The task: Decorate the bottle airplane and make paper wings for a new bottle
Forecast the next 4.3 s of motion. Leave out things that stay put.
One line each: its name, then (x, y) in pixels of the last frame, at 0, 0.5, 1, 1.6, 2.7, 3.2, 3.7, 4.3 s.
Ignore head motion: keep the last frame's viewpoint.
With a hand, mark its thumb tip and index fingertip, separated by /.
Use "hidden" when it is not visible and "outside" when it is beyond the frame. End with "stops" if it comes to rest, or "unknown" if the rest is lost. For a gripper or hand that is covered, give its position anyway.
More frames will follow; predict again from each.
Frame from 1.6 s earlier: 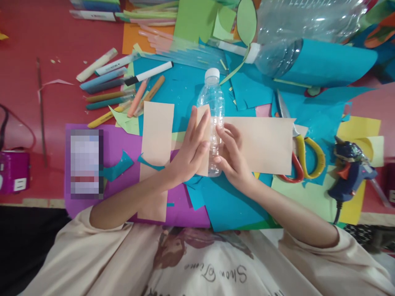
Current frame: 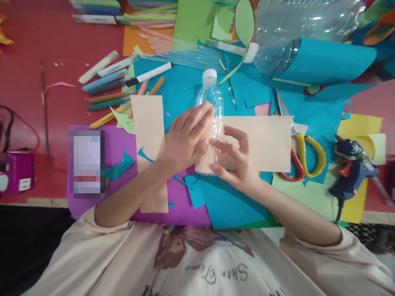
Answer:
small clear plastic bottle with white cap: (210, 123) (209, 123) (210, 124) (204, 119) (200, 128) (200, 130) (198, 132) (197, 133)
wide peach paper strip: (254, 143) (254, 142) (256, 140) (245, 132) (206, 152) (205, 152) (203, 154) (201, 154)
left hand: (209, 142)/(217, 110) (210, 144)/(221, 116) (208, 137)/(211, 109) (209, 138)/(211, 123) (204, 139)/(208, 125) (194, 128)/(204, 129) (193, 132)/(204, 128) (194, 132)/(205, 130)
right hand: (208, 168)/(207, 143) (209, 168)/(207, 144) (210, 168)/(209, 143) (206, 173)/(206, 150) (211, 166)/(214, 133) (209, 170)/(213, 130) (207, 172)/(211, 133) (207, 173)/(209, 135)

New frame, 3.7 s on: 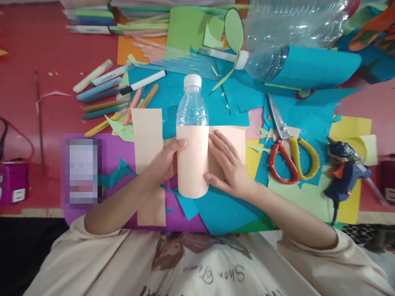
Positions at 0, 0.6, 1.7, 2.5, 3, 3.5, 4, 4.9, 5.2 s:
wide peach paper strip: (197, 161) (196, 161) (195, 163) (195, 163) (195, 165) (196, 164) (197, 167) (195, 158) (192, 153)
left hand: (187, 139)/(199, 134) (188, 140)/(200, 136) (195, 141)/(199, 137) (193, 141)/(195, 127) (198, 143)/(194, 126) (186, 139)/(195, 126) (200, 150)/(198, 131) (191, 139)/(199, 134) (189, 135)/(195, 136)
right hand: (202, 179)/(205, 141) (202, 179)/(203, 142) (203, 176)/(204, 146) (231, 154)/(229, 166) (223, 161)/(225, 177) (221, 162)/(224, 180) (215, 156)/(214, 168) (217, 142)/(220, 154) (237, 139)/(232, 140)

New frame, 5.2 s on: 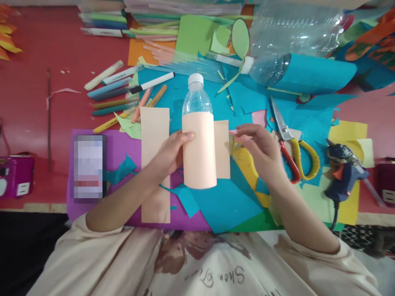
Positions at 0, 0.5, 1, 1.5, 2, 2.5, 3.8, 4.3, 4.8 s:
small clear plastic bottle with white cap: (198, 133) (200, 134) (198, 131) (192, 127) (190, 127) (186, 127) (193, 126) (192, 126) (185, 120)
wide peach paper strip: (199, 150) (202, 152) (199, 149) (193, 147) (192, 151) (188, 151) (194, 150) (194, 150) (189, 143)
dark blue hot glue gun: (346, 170) (346, 170) (309, 153) (254, 127) (255, 124) (255, 126) (260, 128) (258, 130) (254, 133)
left hand: (198, 132)/(202, 135) (200, 133)/(203, 134) (198, 131)/(202, 134) (189, 130)/(195, 132) (189, 134)/(197, 135) (178, 133)/(190, 134) (197, 136)/(197, 125) (195, 136)/(196, 125) (185, 127)/(192, 123)
right hand: (243, 137)/(238, 139) (330, 181)/(349, 191) unknown

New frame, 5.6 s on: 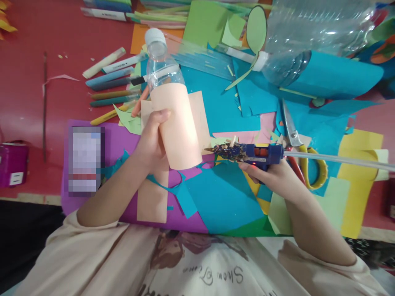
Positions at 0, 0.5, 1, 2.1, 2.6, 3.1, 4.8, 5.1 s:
small clear plastic bottle with white cap: (175, 107) (167, 100) (178, 108) hidden (197, 127) (194, 122) (188, 119) (191, 121)
wide peach paper strip: (180, 131) (174, 123) (182, 132) hidden (195, 152) (192, 150) stops
dark blue hot glue gun: (253, 154) (252, 156) (260, 150) (253, 155) (281, 139) (267, 143) hidden (347, 151)
right hand: (235, 163)/(256, 176) (236, 166)/(257, 179) (239, 159)/(258, 173) (236, 164)/(253, 179) (258, 145)/(260, 153) (245, 151)/(248, 157) unknown

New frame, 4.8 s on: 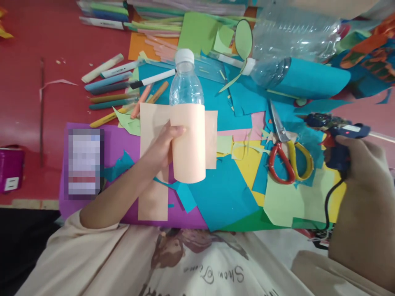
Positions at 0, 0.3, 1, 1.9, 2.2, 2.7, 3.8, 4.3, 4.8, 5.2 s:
small clear plastic bottle with white cap: (187, 118) (189, 120) (192, 123) (198, 130) (198, 131) (209, 127) (197, 114) (200, 130) stops
wide peach paper strip: (188, 143) (190, 144) (191, 146) (197, 152) (197, 152) (206, 147) (211, 129) (218, 132) stops
left hand: (188, 126)/(190, 124) (192, 130)/(195, 125) (193, 130)/(197, 128) (202, 137)/(201, 128) (202, 136)/(203, 128) (201, 124)/(209, 134) (179, 117)/(171, 98) (208, 147)/(214, 130) (213, 157)/(221, 144) (211, 156)/(215, 142)

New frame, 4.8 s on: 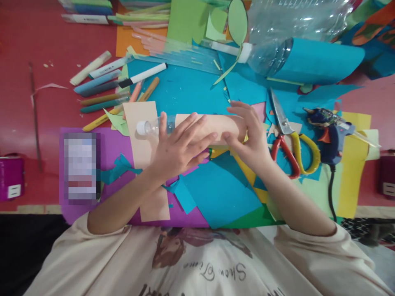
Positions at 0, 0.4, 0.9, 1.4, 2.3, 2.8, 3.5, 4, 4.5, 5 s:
small clear plastic bottle with white cap: (193, 129) (193, 128) (193, 127) (193, 128) (206, 108) (209, 78) stops
wide peach paper strip: (210, 129) (211, 128) (211, 127) (211, 128) (223, 111) (227, 76) stops
narrow peach paper strip: (147, 161) (147, 161) (147, 161) (147, 161) (147, 161) (150, 164) (171, 166) (183, 159) (213, 161) (196, 171)
blue paper scrap with thin curved tail: (181, 191) (181, 191) (181, 191) (181, 191) (181, 191) (181, 191) (181, 191) (181, 191) (195, 174) (273, 109)
left hand: (209, 156)/(217, 141) (207, 154)/(210, 140) (195, 150)/(198, 139) (200, 151)/(206, 139) (152, 111)/(159, 95) (152, 120)/(147, 107) (165, 106)/(160, 105) (152, 101)/(151, 97) (161, 105)/(159, 101) (178, 114)/(175, 104)
right hand: (220, 133)/(221, 111) (224, 133)/(223, 115) (233, 131)/(229, 117) (220, 132)/(228, 119) (244, 121)/(248, 102) (235, 129)/(229, 118) (198, 177)/(185, 172) (205, 169)/(189, 157) (239, 157)/(226, 162) (271, 131)/(251, 110)

